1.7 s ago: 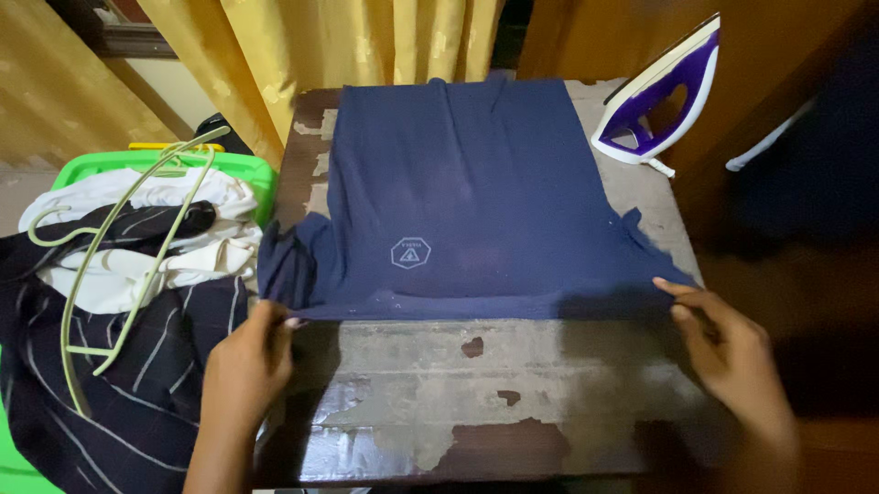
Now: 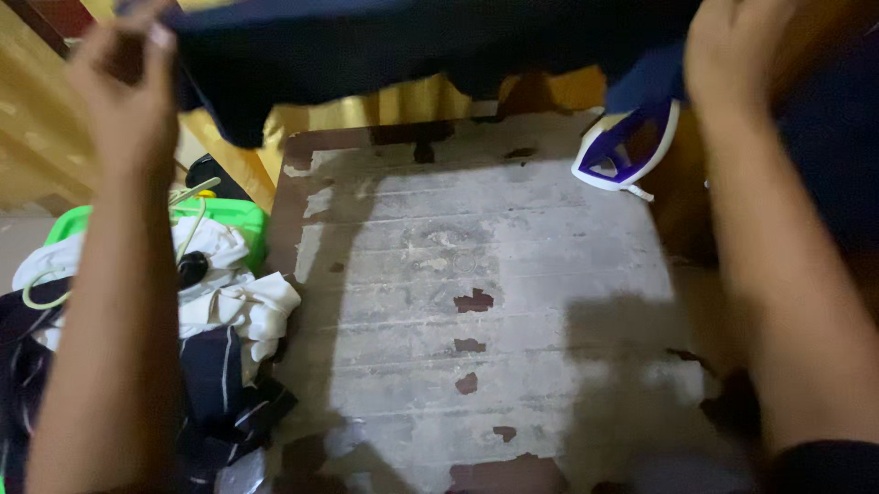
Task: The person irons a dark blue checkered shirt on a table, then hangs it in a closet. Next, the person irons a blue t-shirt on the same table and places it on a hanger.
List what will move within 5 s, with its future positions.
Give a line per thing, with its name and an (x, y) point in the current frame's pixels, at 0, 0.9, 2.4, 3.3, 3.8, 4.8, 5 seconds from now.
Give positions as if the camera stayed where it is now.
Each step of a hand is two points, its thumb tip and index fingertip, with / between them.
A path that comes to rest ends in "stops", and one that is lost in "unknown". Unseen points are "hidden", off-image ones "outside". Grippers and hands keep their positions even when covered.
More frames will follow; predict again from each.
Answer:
blue t-shirt with chest logo: (433, 41) (455, 223) (458, 239) (467, 242) (457, 243) (445, 236) (437, 241)
left hand: (165, 42)/(158, 38) (308, 327)/(303, 316) (393, 369)/(406, 344) (413, 399)/(407, 390) (520, 365)/(521, 357) (601, 364)/(601, 356) (604, 335)/(602, 330)
right hand: outside (629, 317)/(631, 310) (554, 362)/(550, 350) (561, 393)/(566, 384) (653, 268)/(661, 266) (674, 313)/(678, 297) (666, 302)/(669, 300)

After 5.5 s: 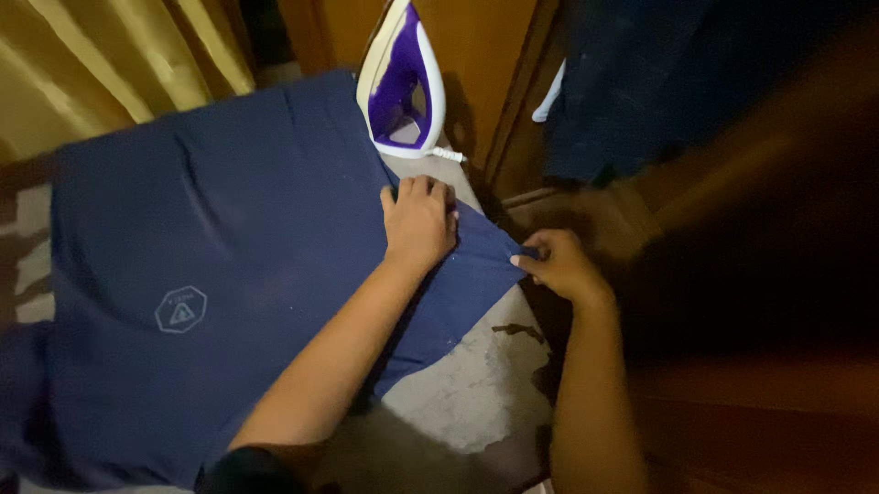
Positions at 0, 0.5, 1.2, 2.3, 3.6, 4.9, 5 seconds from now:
purple and white iron: (401, 86) (401, 86) (401, 86) (401, 86) (401, 86) (502, 263) (501, 280)
left hand: (456, 216)/(447, 194) (456, 216)/(458, 204) (467, 200)/(471, 179) (404, 231)/(404, 213) (417, 247)/(412, 206) stops
right hand: (517, 262)/(525, 252) (526, 266)/(527, 253) (525, 270)/(528, 271) (520, 268)/(519, 273) (459, 228)/(470, 190) (485, 225)/(489, 183) (477, 241)/(477, 205)

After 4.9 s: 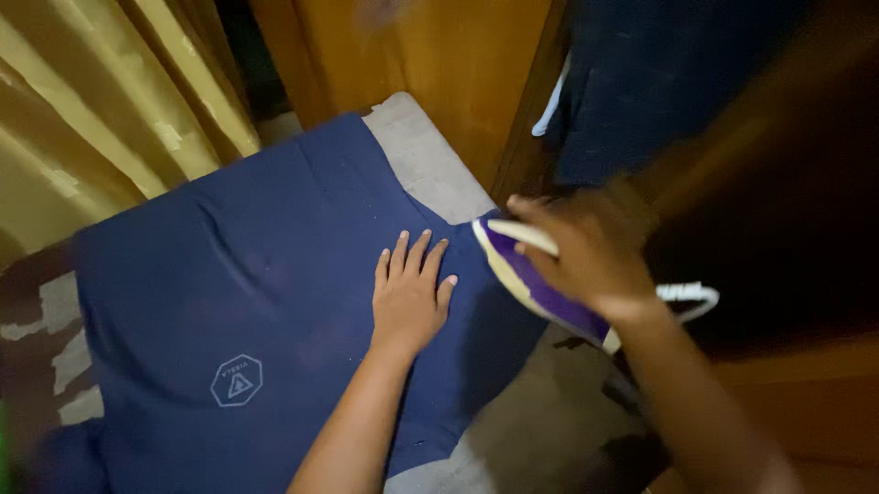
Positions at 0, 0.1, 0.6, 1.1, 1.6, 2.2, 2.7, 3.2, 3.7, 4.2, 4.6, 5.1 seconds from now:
purple and white iron: (549, 281) (549, 298) (535, 296) (522, 287) (526, 290) (530, 291) (530, 293) (536, 291) (541, 280) (560, 295) (573, 321) (503, 339)
left hand: (452, 278)/(442, 239) (454, 278)/(442, 240) (455, 279)/(444, 240) (455, 279)/(443, 239) (456, 280)/(445, 238) (456, 281)/(446, 241) (453, 280)/(448, 240) (451, 279)/(447, 238) (449, 279)/(445, 239) (451, 277)/(444, 238) (467, 294)/(447, 248) (374, 433)/(374, 380)
right hand: (521, 247)/(517, 205) (515, 263)/(507, 228) (497, 250)/(494, 232) (490, 245)/(484, 226) (493, 247)/(487, 226) (498, 245)/(494, 226) (498, 247)/(498, 230) (504, 245)/(502, 224) (513, 236)/(511, 216) (529, 247)/(525, 225) (537, 270)/(531, 248) (451, 310)/(478, 283)

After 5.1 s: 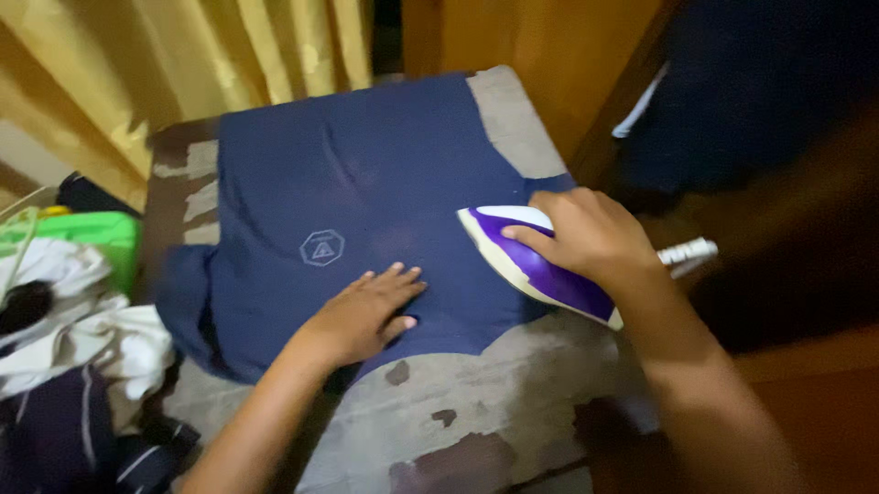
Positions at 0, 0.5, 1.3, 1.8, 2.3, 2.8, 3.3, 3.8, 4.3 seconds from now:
purple and white iron: (547, 261) (477, 239) (417, 245) (354, 250) (315, 265) (299, 291) (315, 281) (338, 279) (341, 288)
left hand: (411, 324)/(421, 285) (337, 320)/(334, 280) (296, 300)/(268, 268) (238, 296)/(200, 275) (211, 308)/(178, 300) (151, 302)/(136, 299) (182, 307)/(148, 281) (294, 412)/(301, 382) (289, 413)/(299, 395)
right hand: (509, 232)/(536, 223) (417, 248)/(456, 223) (359, 263)/(392, 237) (292, 264)/(333, 239) (248, 282)/(290, 255) (256, 345)/(274, 304) (253, 302)/(293, 270) (274, 303)/(310, 267) (286, 327)/(315, 287)

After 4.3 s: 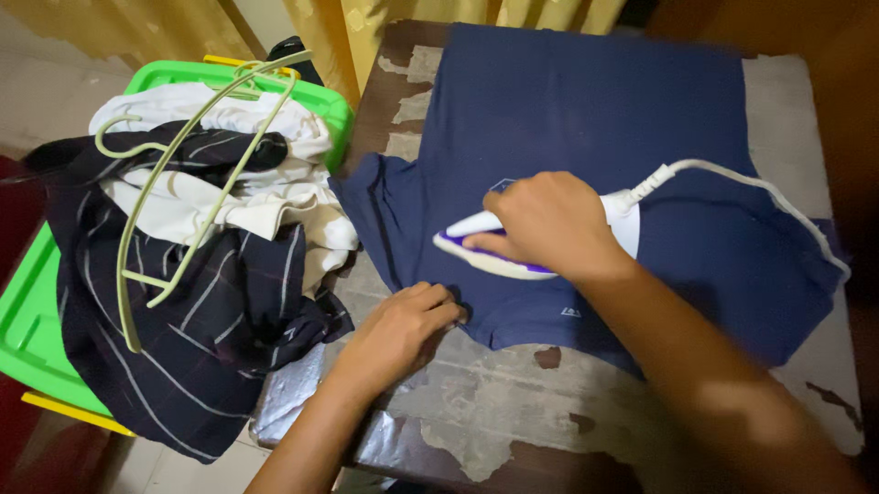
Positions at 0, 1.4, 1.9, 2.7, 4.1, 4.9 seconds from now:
purple and white iron: (538, 236) (678, 238) (679, 214) (708, 125) (647, 90) (616, 149)
left hand: (443, 330)/(459, 319) (565, 242)/(554, 191) (538, 234)/(532, 185) (534, 219)/(534, 183) (522, 135)/(511, 102) (489, 117)/(471, 88)
right hand: (472, 251)/(509, 223) (606, 213)/(656, 206) (613, 182)/(663, 178) (650, 96)/(704, 96) (585, 79)/(629, 66) (553, 161)/(580, 139)

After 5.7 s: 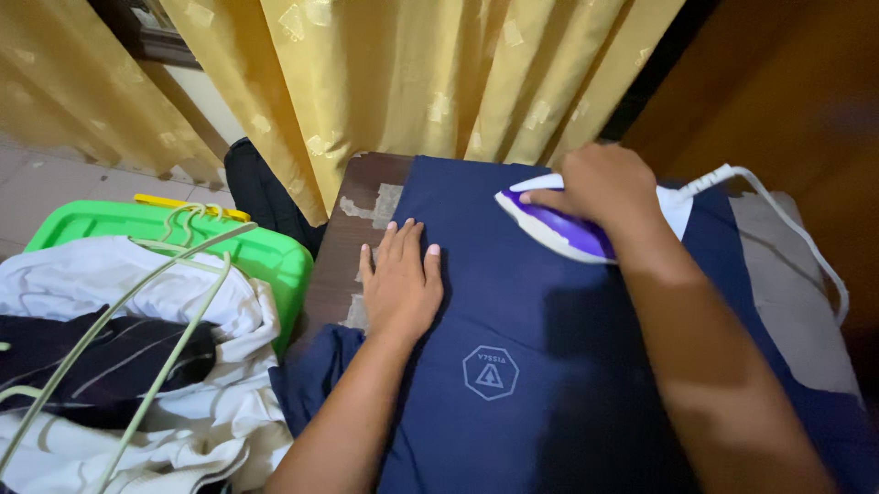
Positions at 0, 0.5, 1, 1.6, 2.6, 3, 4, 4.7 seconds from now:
purple and white iron: (591, 217) (526, 265) (504, 208) (621, 326) outside outside outside outside
left hand: (434, 251)/(417, 226) (427, 243)/(416, 226) (430, 243)/(409, 224) (509, 301)/(488, 264) (602, 485)/(627, 414) outside/(634, 426) outside/(579, 459) outside
right hand: (526, 205)/(572, 190) (457, 271)/(497, 245) (438, 200)/(481, 181) (535, 304)/(576, 287) outside outside (725, 392)/(723, 391) outside

